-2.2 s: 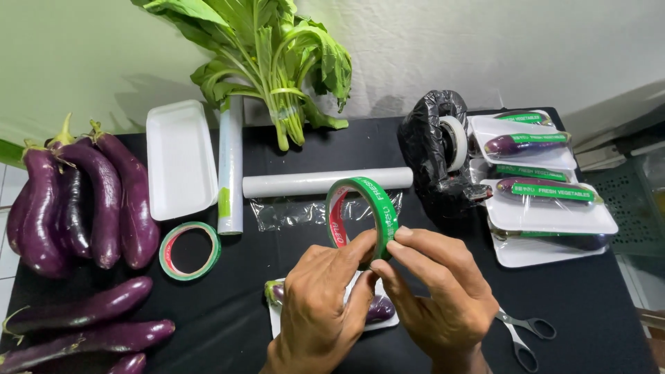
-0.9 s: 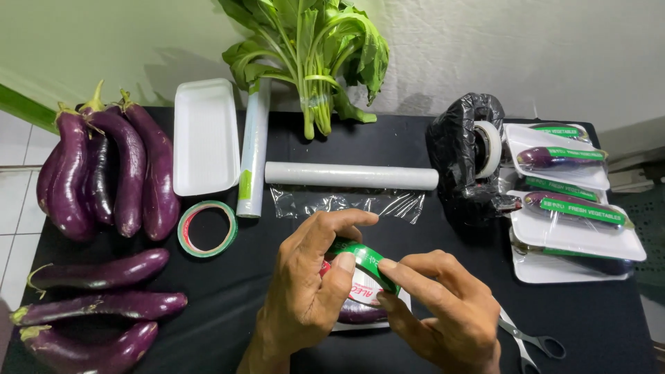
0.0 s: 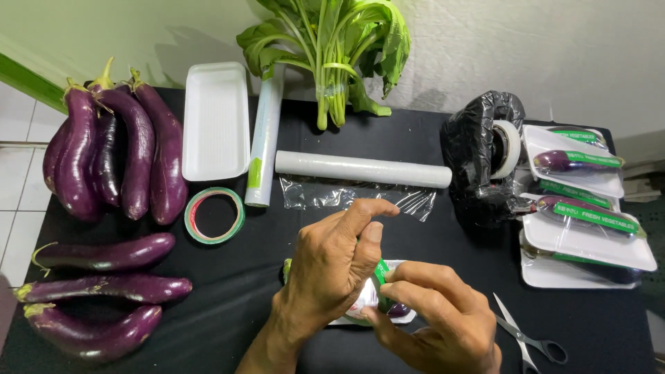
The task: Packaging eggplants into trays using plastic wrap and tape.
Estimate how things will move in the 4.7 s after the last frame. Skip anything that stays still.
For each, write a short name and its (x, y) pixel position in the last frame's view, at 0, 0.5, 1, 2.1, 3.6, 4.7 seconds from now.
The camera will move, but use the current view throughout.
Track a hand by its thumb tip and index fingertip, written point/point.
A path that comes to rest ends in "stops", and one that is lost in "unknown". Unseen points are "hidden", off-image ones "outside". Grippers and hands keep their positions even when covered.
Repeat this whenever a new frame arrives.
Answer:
green printed tape roll: (368, 291) (367, 290) (367, 286) (358, 285) (361, 288) (393, 264)
left hand: (375, 227)/(392, 213) (368, 225)/(395, 214) (365, 221)/(388, 208) (363, 223)/(384, 206) (368, 224)/(390, 208) (400, 319)/(413, 217)
right hand: (363, 303)/(387, 290) (354, 325)/(397, 292) (352, 310)/(385, 266) (346, 313)/(380, 284) (396, 275)/(389, 278) (449, 247)/(438, 250)

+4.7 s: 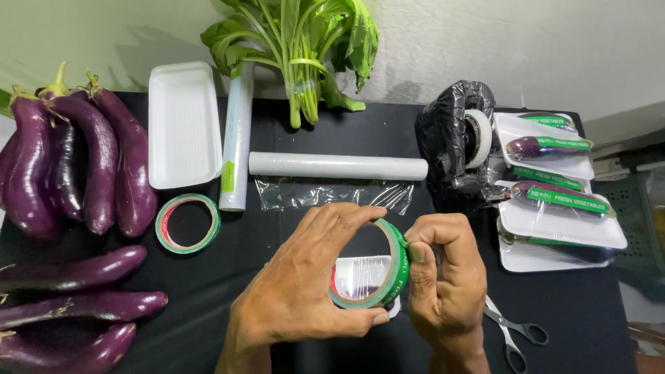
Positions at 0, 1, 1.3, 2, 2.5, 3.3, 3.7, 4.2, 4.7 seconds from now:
green printed tape roll: (368, 264) (398, 302) (420, 338) (444, 362) (410, 363) (390, 363) outside outside outside
left hand: (378, 320)/(386, 214) (408, 357)/(413, 246) outside/(423, 281) outside/(439, 296) outside/(407, 303) outside/(391, 308) outside/(401, 325) outside/(416, 372) outside
right hand: (422, 243)/(413, 246) (427, 256)/(442, 246) (436, 277)/(461, 250) (497, 293)/(533, 270) (501, 293)/(543, 276) (516, 301)/(570, 293) (501, 294)/(544, 278) (476, 306)/(516, 295) (448, 306)/(462, 286)

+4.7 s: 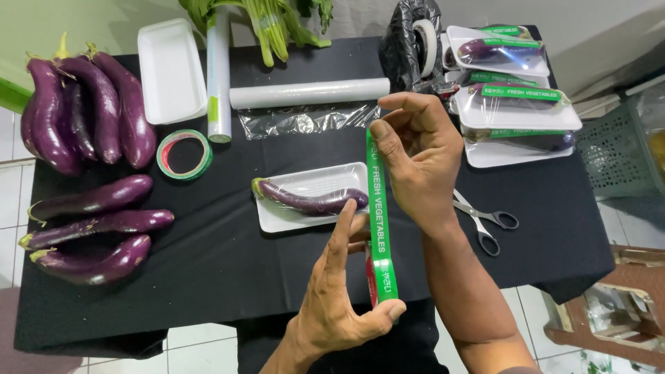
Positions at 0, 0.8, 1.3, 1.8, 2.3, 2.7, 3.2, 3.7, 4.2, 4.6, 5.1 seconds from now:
green printed tape roll: (381, 278) (388, 290) (397, 294) (387, 272) (391, 267) (381, 255) (377, 249) (383, 261) (385, 258) (373, 225) (402, 221)
black-handled scissors: (477, 216) (477, 216) (477, 216) (477, 216) (474, 213) (479, 218) (453, 239) (454, 244) (464, 259) (482, 211) (484, 211)
green printed tape strip: hidden hidden hidden hidden hidden hidden hidden hidden (392, 198) (350, 160) (357, 157)
left hand: (400, 305)/(349, 206) (403, 318)/(395, 225) (410, 321)/(402, 228) (409, 301)/(385, 212) (414, 295)/(388, 208) (406, 284)/(377, 196) (403, 275)/(385, 190) (408, 287)/(398, 199) (408, 283)/(395, 193) (401, 257)/(351, 176) (430, 254)/(368, 176)
right hand: (373, 123)/(382, 107) (388, 145)/(391, 130) (395, 147)/(387, 137) (489, 210)/(486, 201) (484, 242)/(490, 214) (492, 251)/(495, 220) (468, 286)/(448, 232) (492, 264)/(454, 241) (492, 301)/(454, 236) (507, 239)/(506, 211) (454, 256)/(450, 233)

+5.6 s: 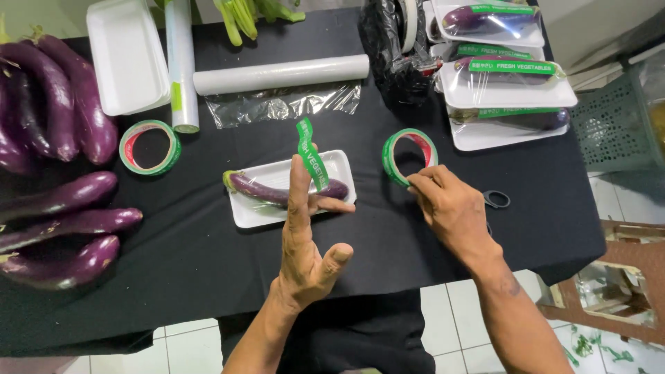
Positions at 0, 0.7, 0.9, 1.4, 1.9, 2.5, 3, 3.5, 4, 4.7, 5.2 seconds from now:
black-handled scissors: (488, 202) (488, 202) (488, 202) (488, 202) (488, 202) (488, 202) (488, 202) (488, 202) (488, 202) (461, 204) (358, 217)
wrapped eggplant tray: (290, 189) (290, 189) (290, 189) (290, 189) (290, 189) (290, 189) (290, 189) (290, 189) (290, 189) (298, 184) (328, 161)
green printed tape strip: (312, 155) (315, 165) (325, 170) (353, 204) (329, 208) (293, 196) (294, 193) (295, 190) (301, 192) (308, 191) (336, 163)
left hand: (347, 251)/(299, 169) (310, 253)/(283, 165) (368, 242)/(330, 190) (315, 209)/(339, 180) (287, 212)/(283, 193) (255, 193)/(255, 168) (255, 193)/(262, 172) (307, 230)/(296, 190) (289, 254)/(273, 195) (292, 231)/(294, 156) (317, 198)/(305, 126)
right hand: (415, 184)/(411, 181) (338, 178)/(341, 197) (349, 160)/(358, 184) (385, 191)/(390, 206) (380, 193)/(388, 209) (333, 187)/(345, 196) (334, 189)/(348, 194) (306, 221)/(293, 190) (326, 225)/(326, 187) (459, 208)/(464, 202) (360, 219)/(359, 210)

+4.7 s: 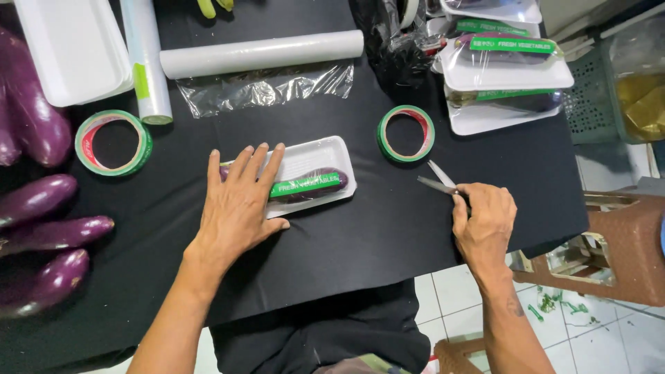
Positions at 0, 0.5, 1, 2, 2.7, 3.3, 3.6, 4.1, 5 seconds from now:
black-handled scissors: (456, 191) (355, 213) (372, 212) (430, 195) (440, 196) stops
wrapped eggplant tray: (289, 179) (323, 155) (497, 182) (526, 161) (514, 156) (554, 37) (501, 35) (507, 38) (495, 38)
green printed tape strip: (299, 186) (331, 157) (520, 188) (550, 160) (538, 153) (585, 37) (524, 24) (535, 39) (516, 37)
left hand: (283, 229)/(283, 148) (310, 194)/(297, 118) (382, 240)/(392, 183) (368, 207)/(373, 192) (367, 209)/(371, 192) (369, 207)/(375, 191) stops
right hand: (455, 195)/(459, 189) (358, 214)/(356, 204) (549, 193)/(532, 188) (433, 200)/(431, 192) (566, 167)/(547, 174) (612, 37)/(611, 46) (549, 22)/(554, 45) (469, 94)/(485, 11) (494, 79)/(512, 27)

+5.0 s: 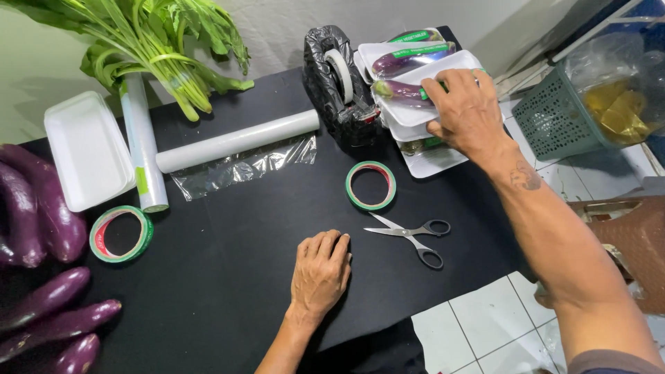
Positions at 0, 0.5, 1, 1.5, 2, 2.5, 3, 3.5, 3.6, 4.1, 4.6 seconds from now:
black-handled scissors: (407, 233) (407, 233) (400, 231) (439, 203) (445, 209) stops
green printed tape strip: (447, 87) (460, 70) (460, 70) (460, 70) (460, 70) hidden hidden hidden hidden hidden hidden
empty white foam tray: (89, 151) (89, 151) (89, 151) (89, 151) (89, 151) (89, 151) (86, 146) (165, 259) (180, 275) (195, 275) (195, 275)
curved purple eggplant: (73, 357) (73, 357) (73, 357) (73, 357) (73, 357) (73, 357) (73, 357) (73, 357) (73, 357) (73, 357) (97, 361)
left hand: (345, 253)/(346, 236) (344, 252)/(345, 237) (343, 252)/(340, 237) (341, 253)/(339, 244) (276, 234)/(267, 216) (147, 217)/(130, 205) (110, 186)/(112, 187) (195, 312)/(196, 308) (205, 324)/(207, 325) (88, 355)/(82, 330) (120, 355)/(55, 352)
right hand: (433, 124)/(430, 85) (432, 123)/(429, 78) (405, 235)/(405, 227) (444, 205)/(445, 205) (357, 220)/(355, 210) (256, 220)/(256, 218) (254, 221)/(255, 219) (257, 219)/(256, 217) stops

